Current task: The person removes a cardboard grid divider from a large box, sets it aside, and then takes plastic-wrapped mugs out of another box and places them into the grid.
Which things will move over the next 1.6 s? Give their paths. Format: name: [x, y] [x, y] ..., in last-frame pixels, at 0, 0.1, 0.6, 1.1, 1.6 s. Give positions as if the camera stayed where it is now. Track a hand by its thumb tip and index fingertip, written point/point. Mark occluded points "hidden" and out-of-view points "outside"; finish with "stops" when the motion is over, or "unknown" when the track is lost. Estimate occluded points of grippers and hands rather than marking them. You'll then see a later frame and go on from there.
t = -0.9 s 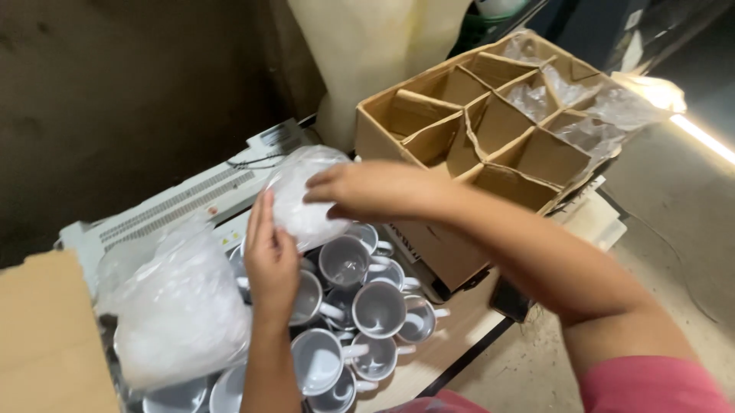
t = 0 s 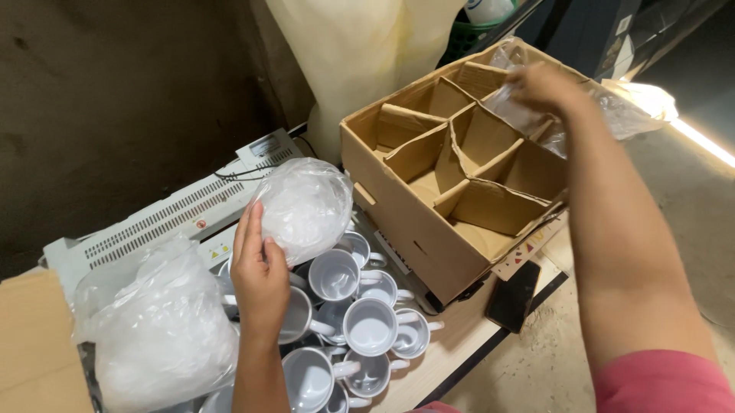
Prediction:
round bundle of clear plastic bags: [302, 209] [298, 210] [300, 226] [296, 206] [303, 204]
small clear plastic bag: [513, 109] [509, 91] [258, 212] hidden hidden
left hand: [268, 238]/[257, 202] [264, 239]/[253, 202] [263, 241]/[240, 205] [258, 259]/[250, 211] [263, 265]/[256, 221]
right hand: [514, 96]/[503, 85] [529, 69]/[513, 58] [320, 187]/[295, 182] [276, 239]/[280, 233] [284, 238]/[284, 233]

